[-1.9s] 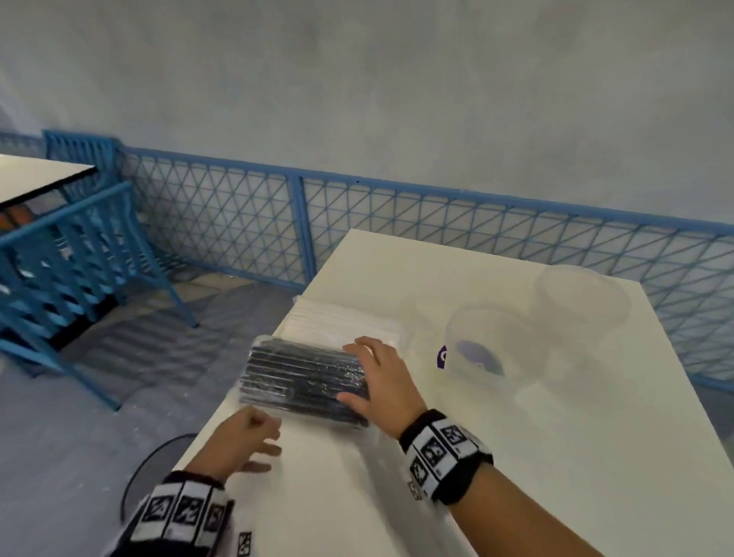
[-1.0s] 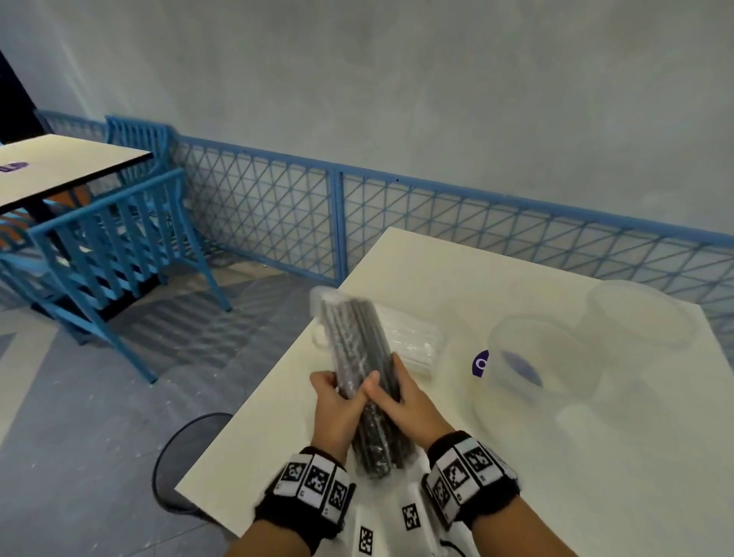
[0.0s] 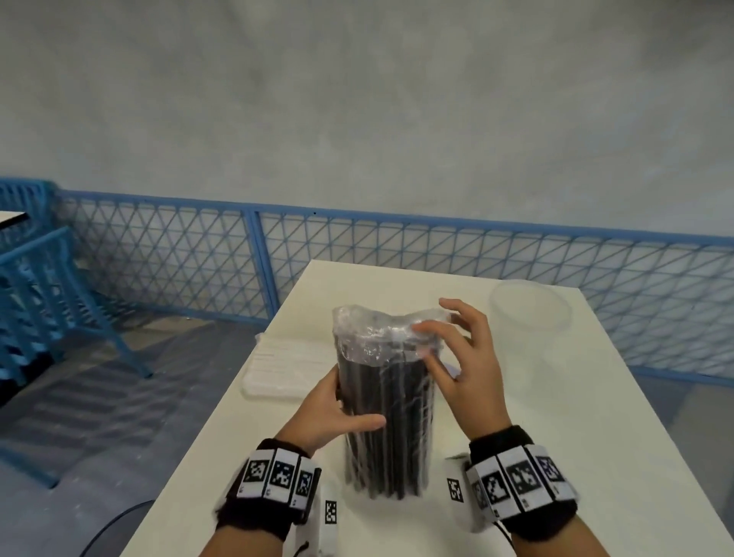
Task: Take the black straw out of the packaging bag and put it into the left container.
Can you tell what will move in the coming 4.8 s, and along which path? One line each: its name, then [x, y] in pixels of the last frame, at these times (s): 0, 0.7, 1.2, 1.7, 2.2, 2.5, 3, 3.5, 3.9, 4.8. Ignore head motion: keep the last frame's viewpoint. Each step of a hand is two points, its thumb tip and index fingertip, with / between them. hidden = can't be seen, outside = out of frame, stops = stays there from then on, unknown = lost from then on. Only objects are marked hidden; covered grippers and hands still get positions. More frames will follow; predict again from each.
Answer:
clear plastic packaging bag: [387, 400] [371, 371] [366, 390] [371, 385] [365, 374] [370, 378] [372, 375] [358, 375] [350, 373] [339, 383]
bunch of wrapped black straws: [388, 413] [363, 391] [359, 407] [364, 400] [387, 354] [396, 354] [442, 317] [519, 297] [499, 307] [458, 357]
left hand: [385, 422]/[370, 372] [362, 429]/[350, 374] [371, 440]/[355, 373] [380, 430]/[358, 375] [372, 421]/[351, 373] [379, 420]/[354, 371] [373, 421]/[350, 374] [361, 415]/[338, 379] [364, 402]/[340, 369] [364, 427]/[327, 362]
right hand: [422, 349]/[417, 328] [431, 306]/[431, 309] [373, 371]/[365, 353] [403, 339]/[406, 340] [386, 330]/[424, 294] [399, 320]/[411, 312] [410, 313]/[421, 305] [506, 272]/[515, 278] [468, 294]/[493, 281] [370, 341]/[362, 346]

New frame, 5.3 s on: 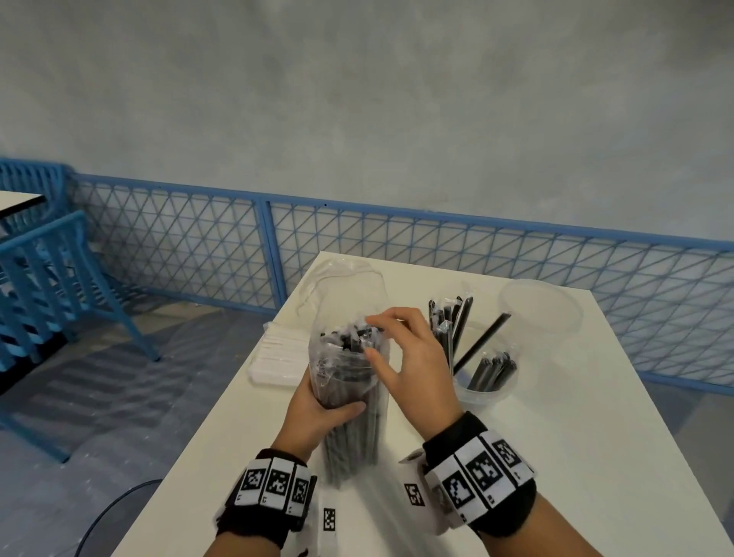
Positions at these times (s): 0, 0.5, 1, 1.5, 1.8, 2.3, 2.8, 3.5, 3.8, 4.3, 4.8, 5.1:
clear plastic packaging bag: [347, 377] [356, 382] [345, 382] [348, 378] [347, 382] [351, 381] [356, 376] [342, 365] [356, 362] [368, 370] [367, 376] [360, 382]
bunch of wrapped black straws: [464, 354] [464, 354] [464, 354] [464, 354] [464, 354] [381, 355] [426, 315] [527, 293] [514, 311] [471, 356] [485, 355] [485, 355]
left hand: [365, 409]/[344, 363] [368, 411]/[348, 362] [357, 407]/[344, 368] [365, 411]/[343, 357] [367, 415]/[347, 360] [367, 399]/[346, 353] [373, 405]/[351, 358] [346, 382]/[327, 352] [363, 379]/[344, 351] [373, 390]/[358, 365] [373, 393]/[361, 362] [370, 399]/[360, 367]
right hand: [365, 349]/[364, 317] [366, 370]/[388, 315] [356, 372]/[375, 323] [354, 379]/[358, 329] [339, 376]/[353, 340] [360, 327]/[379, 300] [422, 281]/[433, 274] [555, 249]/[574, 244] [510, 270]/[546, 251] [472, 317]/[484, 299] [402, 341]/[404, 318] [375, 378]/[381, 326]

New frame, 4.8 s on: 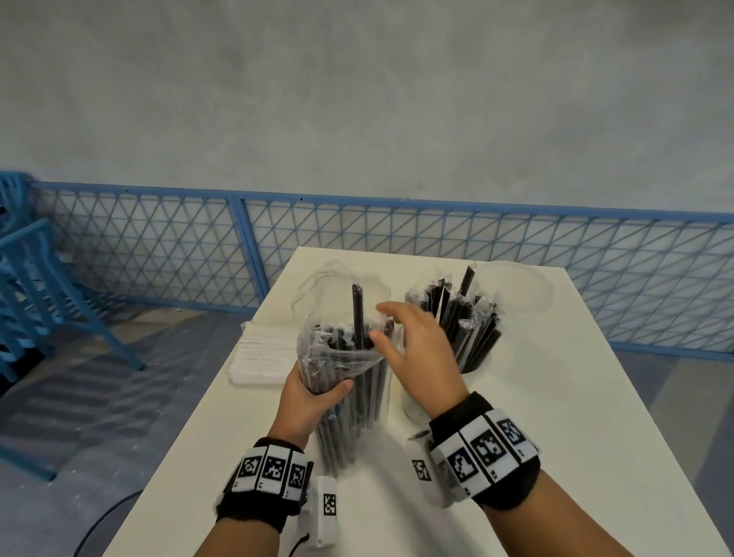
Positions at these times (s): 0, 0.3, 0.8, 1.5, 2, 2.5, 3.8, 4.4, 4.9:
clear plastic packaging bag: [343, 368] [335, 374] [342, 380] [343, 363] [336, 357] [336, 360] [339, 376] [345, 397] [349, 410]
bunch of wrapped black straws: [459, 335] [459, 335] [459, 335] [442, 306] [494, 295] [460, 311] [449, 339] [347, 415] [351, 431]
left hand: [349, 385]/[336, 354] [346, 391]/[336, 360] [358, 395]/[345, 358] [360, 391]/[343, 364] [349, 375]/[335, 358] [348, 376]/[332, 359] [359, 397]/[352, 368] [363, 418]/[354, 379] [365, 437]/[378, 393]
right hand: [371, 330]/[373, 307] [348, 370]/[352, 317] [356, 348]/[357, 329] [447, 260]/[466, 251] [492, 263]/[503, 265] [441, 294]/[446, 282] [351, 368]/[349, 335] [325, 394]/[336, 361] [334, 396]/[338, 363]

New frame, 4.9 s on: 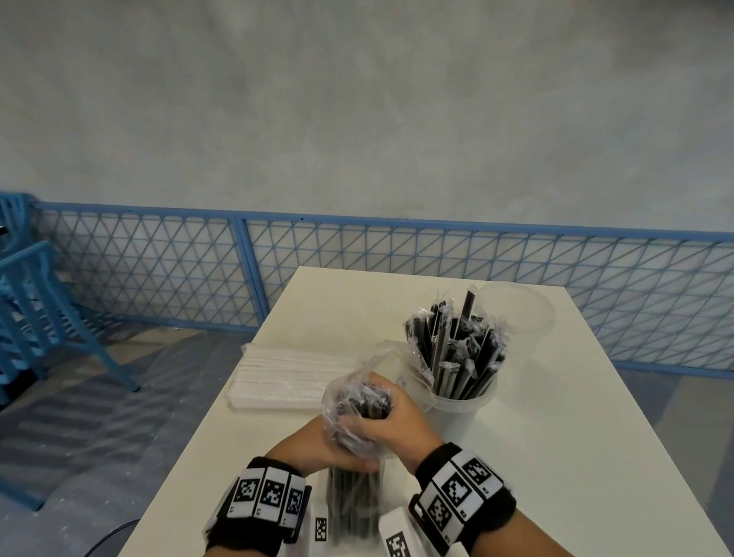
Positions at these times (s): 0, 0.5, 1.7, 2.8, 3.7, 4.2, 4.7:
clear plastic packaging bag: [353, 436] [358, 430] [367, 414] [376, 406] [348, 377] stops
bunch of wrapped black straws: [357, 459] [360, 450] [382, 403] [406, 374] [459, 343] [447, 351] [445, 348]
left hand: [370, 465]/[383, 419] [382, 459]/[386, 412] [383, 456]/[384, 411] [384, 448]/[383, 419] [359, 405]/[351, 399] [361, 403]/[354, 396] [362, 397]/[356, 389]
right hand: [339, 423]/[343, 388] [342, 400]/[348, 371] [368, 370]/[373, 342] [380, 356]/[387, 336] [434, 333]/[460, 306] [422, 351]/[435, 324] [429, 320]/[472, 267]

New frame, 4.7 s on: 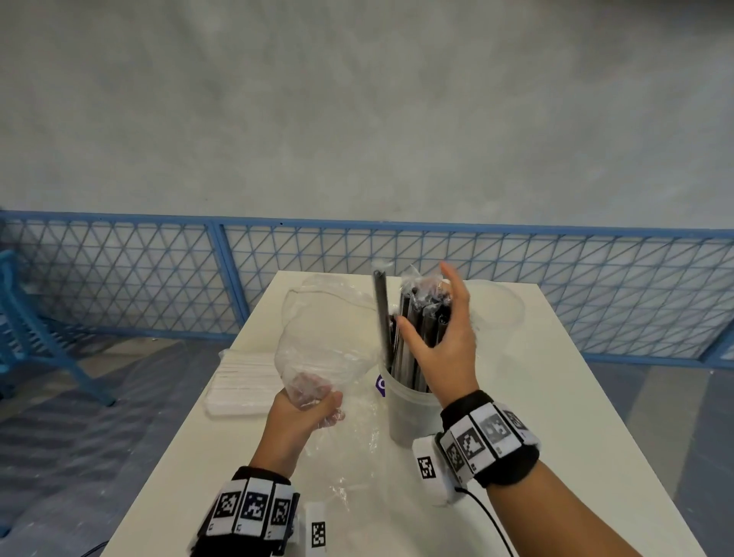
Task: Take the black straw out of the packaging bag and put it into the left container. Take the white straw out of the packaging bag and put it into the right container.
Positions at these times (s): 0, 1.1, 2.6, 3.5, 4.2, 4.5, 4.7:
clear plastic packaging bag: [325, 373] [324, 369] [318, 370] [358, 447] [397, 487] [413, 471] [426, 479]
left hand: [338, 397]/[332, 389] [335, 391]/[327, 384] [321, 375]/[325, 382] [321, 412]/[274, 408] [358, 443]/[354, 422] [363, 439]/[363, 437] [369, 413]/[367, 438]
right hand: [400, 318]/[439, 265] [416, 300]/[425, 265] [402, 308]/[398, 277] [435, 443]/[430, 451] [443, 454]/[429, 436] [496, 426]/[502, 424] [502, 447]/[499, 456]

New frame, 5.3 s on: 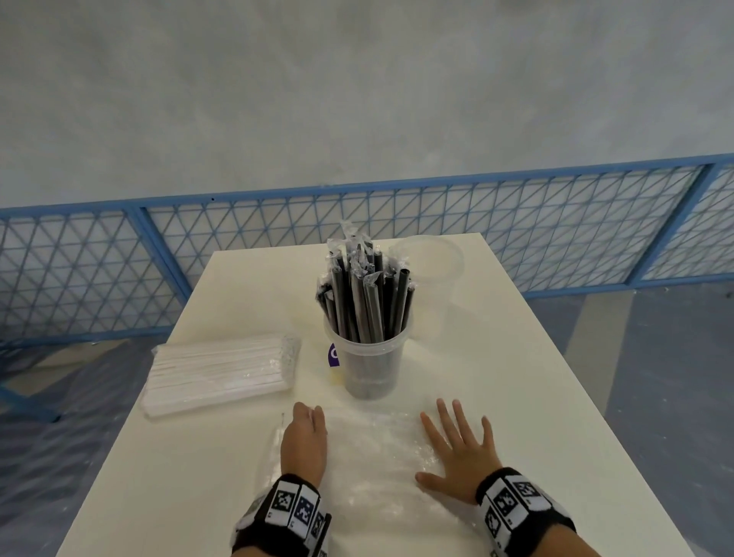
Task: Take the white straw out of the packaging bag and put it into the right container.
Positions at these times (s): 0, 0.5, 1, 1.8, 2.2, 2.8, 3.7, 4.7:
clear plastic packaging bag: [376, 465] [382, 455] [397, 460] [367, 458] stops
bunch of wrapped black straws: [366, 318] [366, 318] [366, 318] [366, 318] [364, 309] [368, 280] [352, 307] [352, 316]
left hand: [319, 409]/[317, 422] [408, 495]/[370, 429] [382, 524]/[369, 424] [349, 394]/[293, 299] [358, 337]/[324, 273] [368, 294]/[350, 248] [355, 250]/[352, 213] [338, 263]/[344, 238]
right hand: [413, 465]/[426, 416] [383, 489]/[395, 425] [446, 476]/[456, 412] [401, 373]/[434, 307] [354, 330]/[408, 253] [367, 273]/[396, 231] [367, 261]/[361, 231] [354, 268]/[356, 243]

